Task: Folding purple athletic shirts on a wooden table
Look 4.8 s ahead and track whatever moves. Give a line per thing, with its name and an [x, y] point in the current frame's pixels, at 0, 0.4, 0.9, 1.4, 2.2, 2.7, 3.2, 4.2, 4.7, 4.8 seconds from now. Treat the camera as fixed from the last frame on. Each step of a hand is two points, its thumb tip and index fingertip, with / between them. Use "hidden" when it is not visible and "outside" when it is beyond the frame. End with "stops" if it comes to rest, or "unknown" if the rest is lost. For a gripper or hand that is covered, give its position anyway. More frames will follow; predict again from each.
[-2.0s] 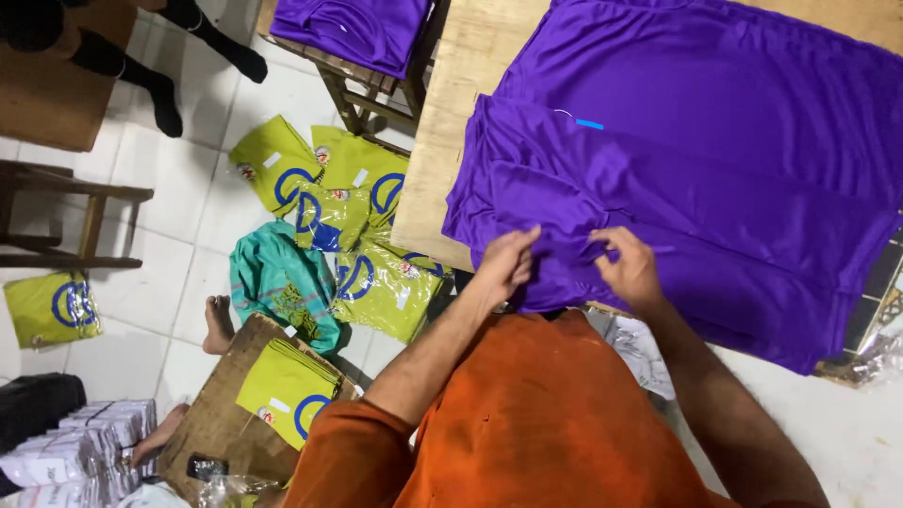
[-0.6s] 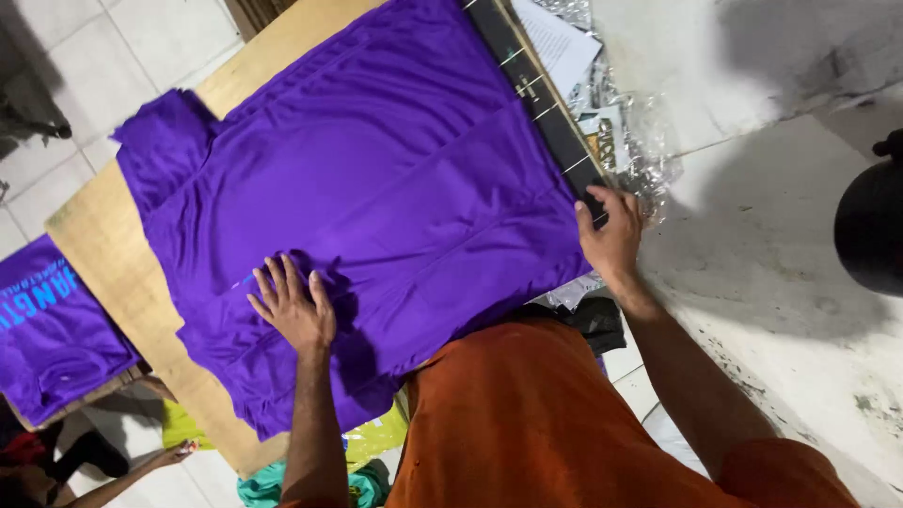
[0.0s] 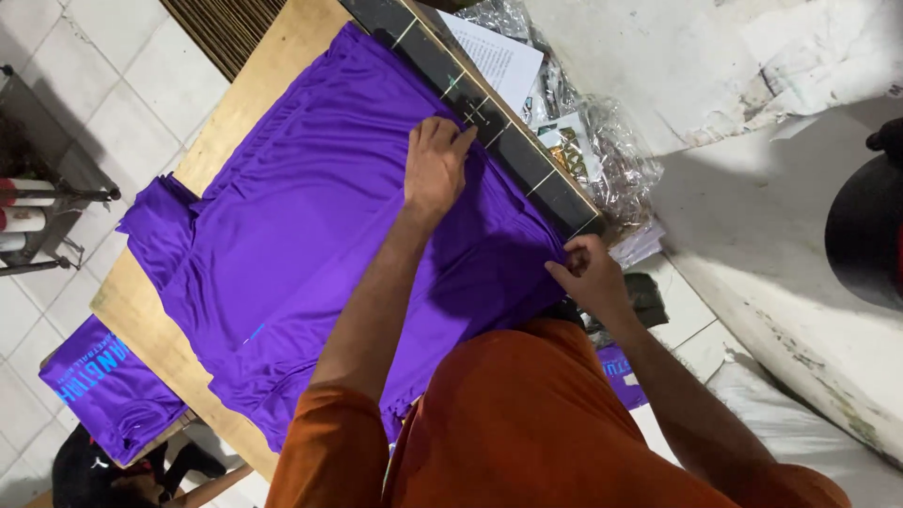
purple athletic shirt: [402, 275] [376, 305] [375, 326] [377, 316] [367, 325] [330, 351] [328, 351] [271, 327] [350, 293] [353, 292]
left hand: [464, 153]/[474, 137] [396, 212]/[394, 191] [391, 239]/[363, 232] [491, 319]/[477, 294] [444, 346]/[439, 325] [304, 468]/[305, 460] [290, 477]/[294, 471] [264, 502]/[246, 498] [365, 420]/[362, 424] [366, 415]/[367, 419]
right hand: [547, 268]/[567, 251] [494, 307]/[495, 288] [444, 263]/[427, 251] [454, 244]/[452, 219] [431, 218]/[393, 216] [208, 359]/[202, 349] [221, 388]/[209, 378] [338, 334]/[300, 317] [437, 309]/[436, 296] [435, 310]/[434, 299]

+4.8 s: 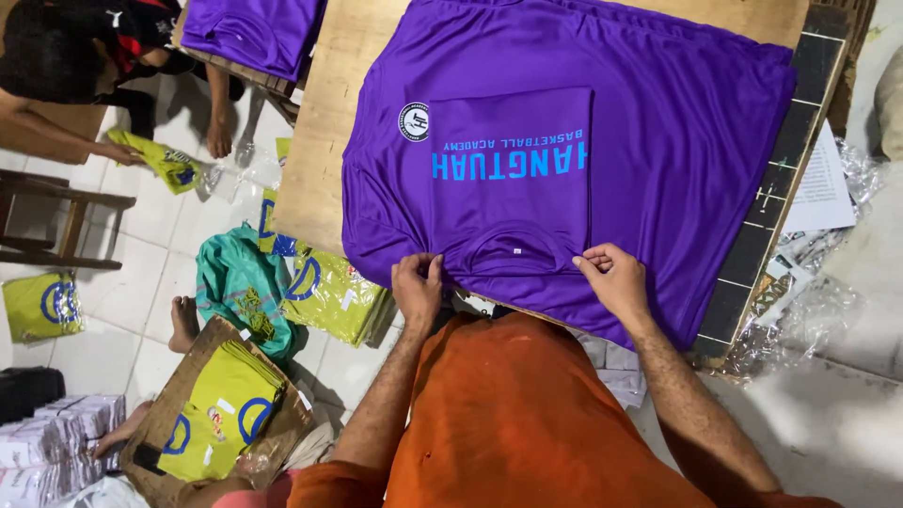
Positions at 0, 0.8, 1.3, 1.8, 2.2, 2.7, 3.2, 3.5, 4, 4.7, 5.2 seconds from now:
purple athletic shirt: [509, 179] [512, 192] [511, 195] [510, 181] [508, 183] [508, 183] [510, 180] [506, 188] [287, 165] outside outside
left hand: [438, 256]/[432, 258] [431, 160]/[423, 161] [424, 89]/[420, 107] [431, 86]/[419, 81] [489, 121]/[463, 84] [449, 217]/[435, 189] [441, 243]/[426, 250] [421, 245]/[404, 229] [64, 41]/[68, 27] [161, 35]/[144, 37] [295, 302]/[302, 304]
right hand: [580, 260]/[587, 254] [581, 198]/[581, 199] [589, 97]/[593, 99] [588, 77]/[595, 59] [519, 110]/[540, 65] [571, 226]/[595, 198] [575, 248]/[592, 241] [573, 243]/[590, 207] [335, 31]/[337, 21] [261, 49]/[265, 33] [536, 190]/[544, 175]

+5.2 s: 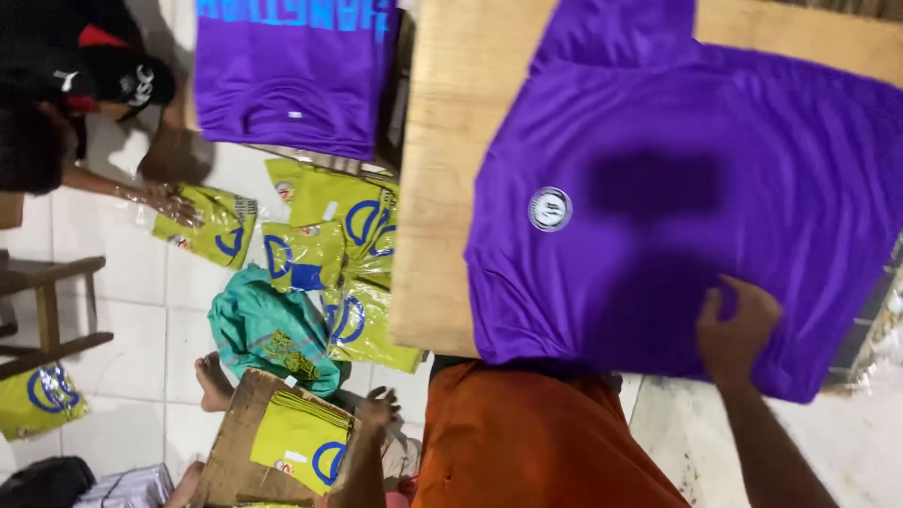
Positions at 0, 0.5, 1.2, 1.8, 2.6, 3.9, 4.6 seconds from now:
purple athletic shirt: [684, 219] [644, 221] [623, 197] [621, 196] [639, 217] [629, 188] [632, 210]
left hand: [384, 384]/[392, 384] [476, 353]/[466, 354] [479, 376]/[471, 378] [464, 374]/[455, 375] [516, 415]/[487, 402] [479, 294]/[472, 297] [496, 335]/[490, 325]
right hand: [713, 294]/[723, 279] [807, 391]/[818, 385] [816, 404]/[811, 401] [834, 418]/[832, 417] [795, 428]/[798, 410] [848, 322]/[841, 329] [825, 328]/[821, 340]

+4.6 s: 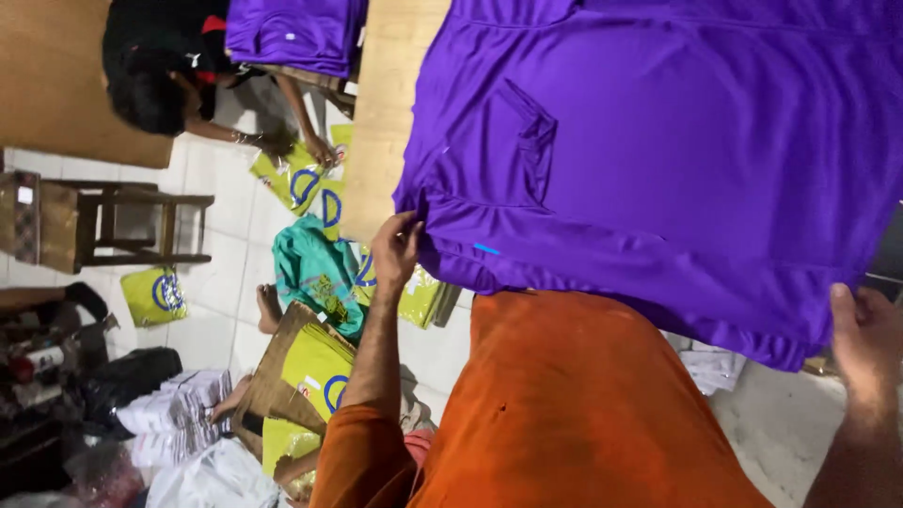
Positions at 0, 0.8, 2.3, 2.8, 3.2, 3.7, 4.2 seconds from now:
purple athletic shirt: [642, 162] [638, 154] [691, 127] [666, 133] [647, 153] [621, 201] [611, 196]
left hand: [420, 223]/[416, 213] [395, 198]/[389, 196] outside outside [425, 70]/[424, 61] [461, 242]/[461, 232] [421, 93]/[401, 88]
right hand: [839, 285]/[839, 305] [846, 274]/[842, 279] outside outside outside [899, 187]/outside [876, 204]/[875, 167]

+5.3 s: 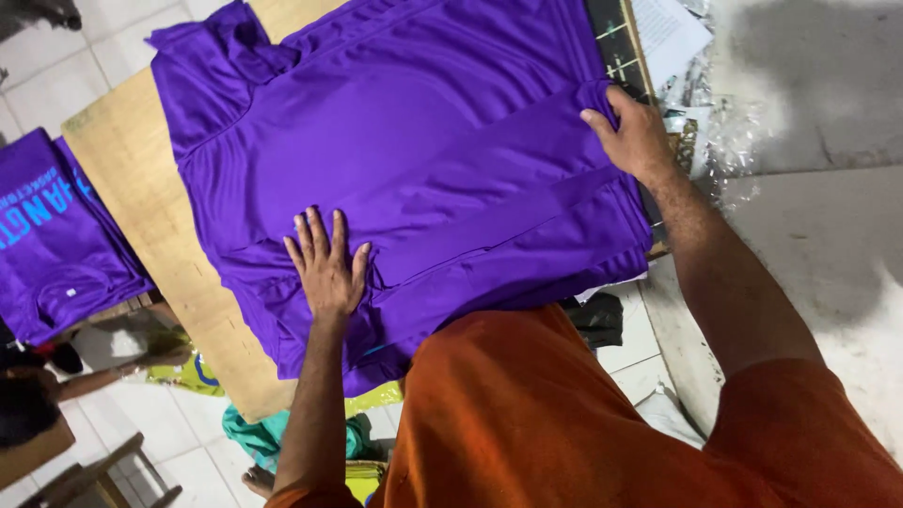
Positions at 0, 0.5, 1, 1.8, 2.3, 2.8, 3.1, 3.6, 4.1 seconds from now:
purple athletic shirt: [451, 233] [458, 248] [474, 237] [462, 234] [453, 235] [435, 243] [437, 245] [425, 248] [449, 236]
left hand: [365, 245]/[336, 214] [440, 282]/[433, 278] [435, 269]/[429, 269] [390, 317]/[384, 303] [314, 379]/[323, 358] [290, 348]/[286, 339] [281, 314]/[287, 313] [260, 320]/[238, 302] [272, 287]/[234, 261]
right hand: [591, 110]/[602, 103] [597, 201]/[598, 192] [601, 179]/[607, 174] [548, 159]/[559, 107] [377, 327]/[372, 330] [338, 313]/[331, 305] [329, 311]/[329, 292] [372, 295]/[369, 289] [546, 343]/[552, 335]

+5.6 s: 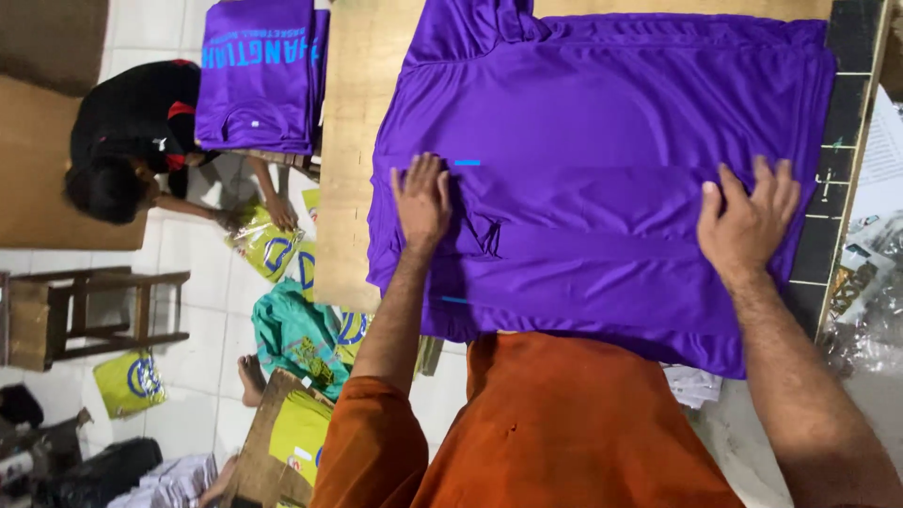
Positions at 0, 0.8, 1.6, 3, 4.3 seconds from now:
purple athletic shirt: [578, 240] [578, 240] [578, 240] [570, 261] [540, 238]
left hand: [441, 178]/[438, 157] [418, 172]/[418, 149] [447, 185]/[435, 151] [773, 219]/[794, 193] [682, 180]/[663, 148]
right hand: [704, 186]/[715, 165] [490, 174]/[484, 149] [521, 188]/[521, 156] [762, 323]/[786, 327] [698, 303]/[708, 289]

